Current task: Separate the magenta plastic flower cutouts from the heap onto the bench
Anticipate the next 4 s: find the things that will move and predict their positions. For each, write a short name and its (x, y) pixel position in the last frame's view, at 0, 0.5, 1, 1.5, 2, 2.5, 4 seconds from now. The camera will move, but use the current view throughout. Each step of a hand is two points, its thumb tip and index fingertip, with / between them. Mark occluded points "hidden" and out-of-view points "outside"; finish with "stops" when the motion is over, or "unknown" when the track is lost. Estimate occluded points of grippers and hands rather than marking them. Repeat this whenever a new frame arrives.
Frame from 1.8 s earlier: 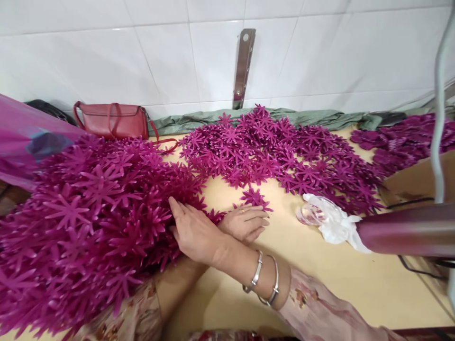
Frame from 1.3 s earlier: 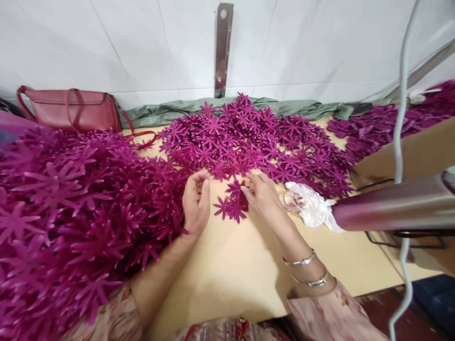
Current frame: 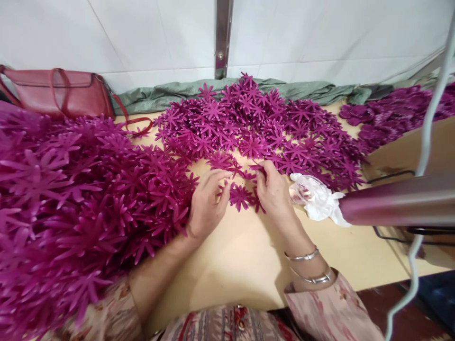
small bunch of magenta flower cutouts: (245, 194) (236, 203) (222, 239) (224, 232) (229, 226) (220, 215) hidden
left hand: (230, 185)/(233, 176) (222, 204)/(232, 201) (197, 199)/(208, 198) (206, 197)/(216, 189) (213, 197)/(222, 198) (262, 236)/(284, 215) (242, 200)/(247, 179)
right hand: (260, 172)/(252, 170) (239, 184)/(234, 169) (227, 179)/(221, 161) (246, 209)/(226, 200) (247, 236)/(240, 219) (287, 216)/(283, 212) (209, 178)/(194, 176)

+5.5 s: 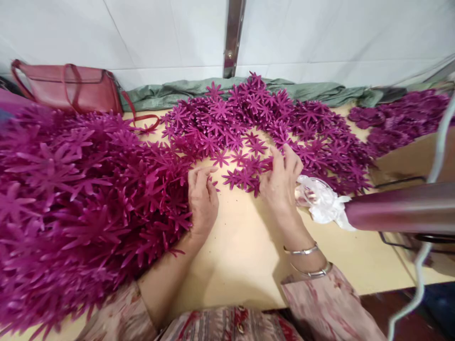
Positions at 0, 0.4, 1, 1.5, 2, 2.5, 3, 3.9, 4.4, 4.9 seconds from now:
cluster of magenta flower cutouts: (248, 174) (245, 173) (248, 168) (251, 169) (256, 168) stops
magenta flower cutout: hidden hidden hidden hidden (239, 175) (223, 168) (217, 170) (207, 174) stops
thin stack of magenta flower cutouts: hidden hidden hidden hidden hidden hidden (238, 182) (246, 187) (246, 187) (247, 193)
left hand: (207, 182)/(218, 170) (217, 181)/(224, 173) (232, 190)/(235, 183) (215, 180)/(221, 171) (222, 181)/(220, 168) (218, 176)/(210, 166) (233, 182)/(224, 167) (241, 191)/(239, 179) (240, 188)/(234, 175) (241, 190)/(235, 175)
right hand: (271, 172)/(269, 146) (239, 180)/(238, 177) (250, 170)/(254, 169) (253, 166)/(261, 163) (241, 177)/(245, 181) (250, 169)/(251, 154) (229, 196)/(229, 163) (303, 192)/(299, 195) (244, 218)/(242, 189) (244, 198)/(240, 177)

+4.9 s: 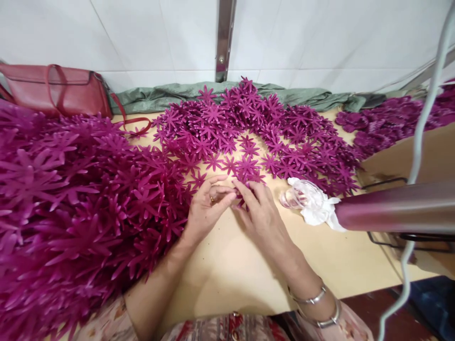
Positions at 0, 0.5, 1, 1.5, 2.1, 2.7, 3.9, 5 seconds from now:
thin stack of magenta flower cutouts: (239, 196) (256, 192) (260, 196) (263, 200) (263, 192) (258, 189) (240, 190) (239, 189)
left hand: (233, 194)/(227, 178) (214, 179)/(217, 175) (215, 180)/(217, 175) (216, 180)/(220, 177) (218, 181)/(222, 180) (219, 181)/(223, 180) (237, 198)/(233, 186) (233, 193)/(228, 187)
right hand: (236, 202)/(233, 181) (257, 187)/(252, 199) (259, 189)/(258, 190) (259, 185)/(254, 189) (257, 188)/(257, 188) (261, 186)/(255, 179) (233, 209)/(250, 171) (243, 197)/(249, 184)

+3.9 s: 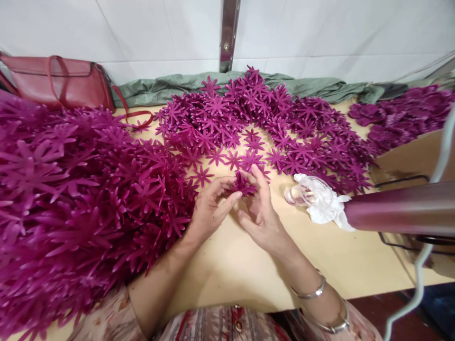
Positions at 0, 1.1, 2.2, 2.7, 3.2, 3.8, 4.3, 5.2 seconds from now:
thin stack of magenta flower cutouts: (243, 187) (243, 186) (245, 188) (257, 192) (269, 195) (252, 204) (242, 195) (242, 186)
left hand: (240, 195)/(236, 182) (236, 189)/(231, 183) (244, 197)/(236, 182) (239, 195)/(229, 172) (225, 181)/(224, 172) (229, 184)/(228, 175) (243, 197)/(239, 182) (240, 191)/(233, 187)
right hand: (236, 206)/(254, 167) (246, 193)/(253, 181) (246, 189)/(256, 183) (237, 204)/(226, 187) (265, 188)/(258, 185) (256, 191)/(251, 202) (243, 203)/(236, 176) (245, 195)/(248, 186)

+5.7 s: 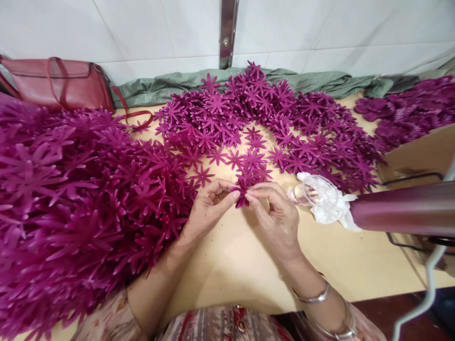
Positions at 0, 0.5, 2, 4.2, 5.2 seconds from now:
thin stack of magenta flower cutouts: (242, 193) (242, 187) (241, 198) (225, 181) (245, 172)
right hand: (249, 195)/(246, 196) (246, 194)/(250, 189) (248, 196)/(244, 201) (204, 172)/(190, 159) (247, 169)/(246, 173)

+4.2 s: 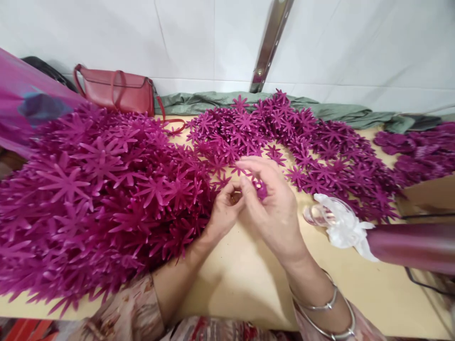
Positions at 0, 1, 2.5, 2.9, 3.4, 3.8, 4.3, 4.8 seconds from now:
thin stack of magenta flower cutouts: (260, 189) (269, 185) (272, 183) (260, 193) (274, 185) (274, 194) (273, 189) (275, 183)
magenta flower cutout: hidden (252, 190) (245, 182) (251, 187) (246, 186) (247, 188) (249, 189) (253, 191)
right hand: (242, 179)/(232, 167) (271, 182)/(269, 186) (270, 181)/(263, 184) (253, 191)/(254, 197) (276, 180)/(272, 185) (260, 189)/(266, 196) (275, 181)/(270, 190) (274, 182)/(270, 182)

